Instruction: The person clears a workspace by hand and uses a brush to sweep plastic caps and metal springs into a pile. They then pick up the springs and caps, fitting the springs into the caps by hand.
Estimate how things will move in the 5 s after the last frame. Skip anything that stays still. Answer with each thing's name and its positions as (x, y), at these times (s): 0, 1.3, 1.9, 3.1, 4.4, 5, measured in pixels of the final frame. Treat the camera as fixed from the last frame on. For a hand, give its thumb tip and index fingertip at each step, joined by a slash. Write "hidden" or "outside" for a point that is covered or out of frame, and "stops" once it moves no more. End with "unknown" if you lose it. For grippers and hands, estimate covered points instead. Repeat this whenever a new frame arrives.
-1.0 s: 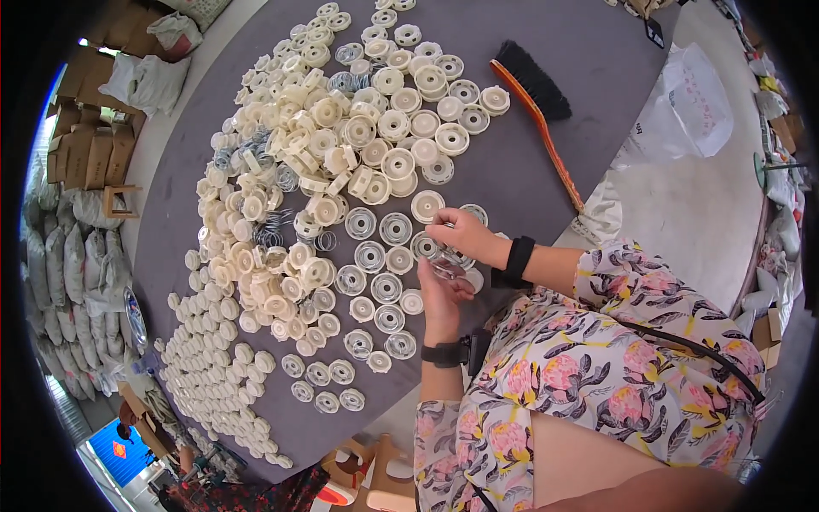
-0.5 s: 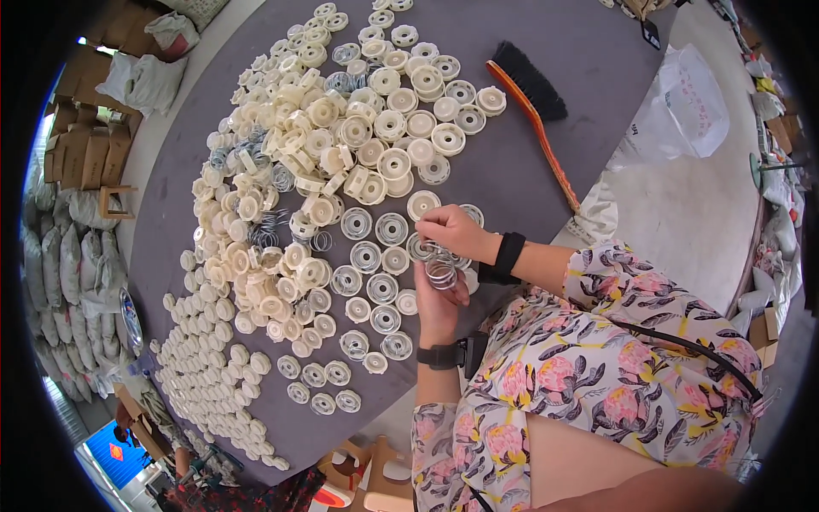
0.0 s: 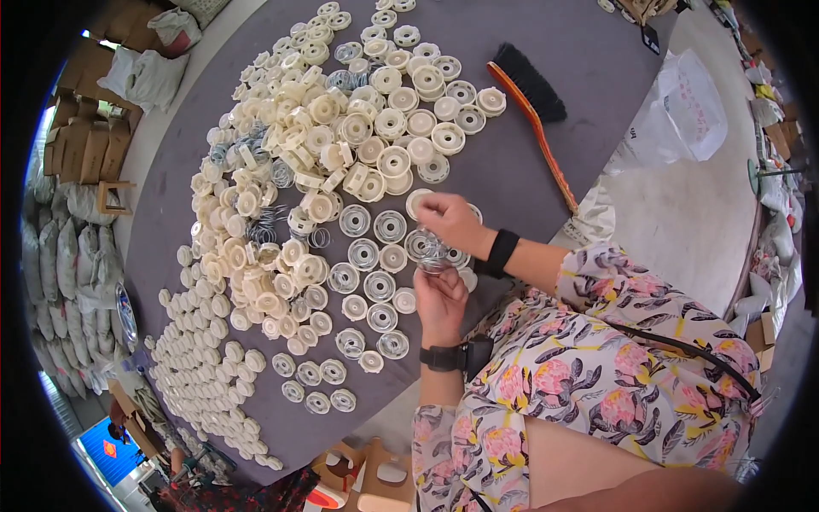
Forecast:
bunch of metal coil springs: (433, 257) (435, 275) (429, 301) (417, 221) (485, 200) (481, 198)
left hand: (417, 266)/(445, 258) (422, 279)/(423, 272) (420, 295)/(418, 288) (427, 216)/(418, 209) (491, 210)/(477, 198) (457, 199)/(468, 208)
right hand: (420, 207)/(423, 216) (432, 220)/(435, 224) (426, 217)/(420, 186) (489, 231)/(489, 194) (486, 179)/(484, 186) (491, 196)/(484, 176)

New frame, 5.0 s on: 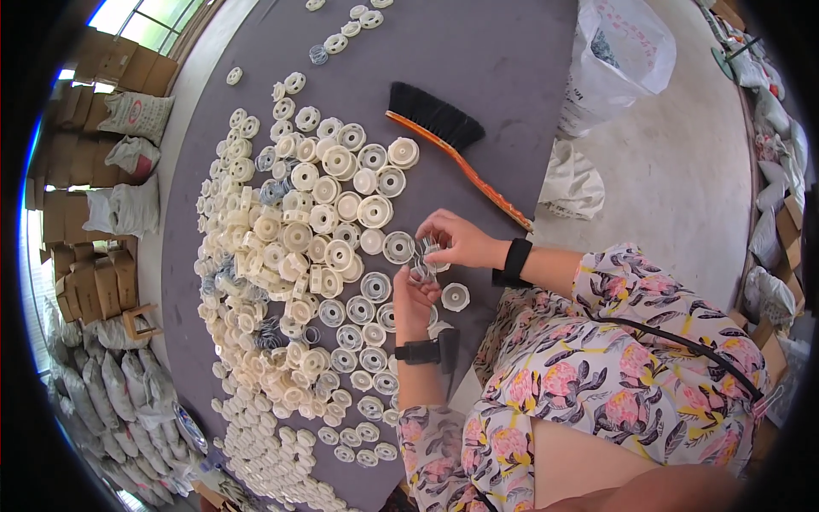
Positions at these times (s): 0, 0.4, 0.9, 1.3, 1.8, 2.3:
round cream plastic cap: (375, 211) (375, 211) (420, 208) (441, 221) stops
single metal coil spring: (430, 250) (436, 220) (463, 204) (441, 220) stops
left hand: (403, 269)/(418, 271) (405, 252)/(382, 248) (428, 227)/(422, 222) (410, 246)/(404, 236) (306, 201)/(284, 185) (268, 210)/(257, 208)
right hand: (429, 258)/(418, 239) (438, 231)/(432, 209) (461, 216)/(463, 195) (442, 233)/(435, 212) (459, 236)/(451, 217) (479, 221)/(471, 202)

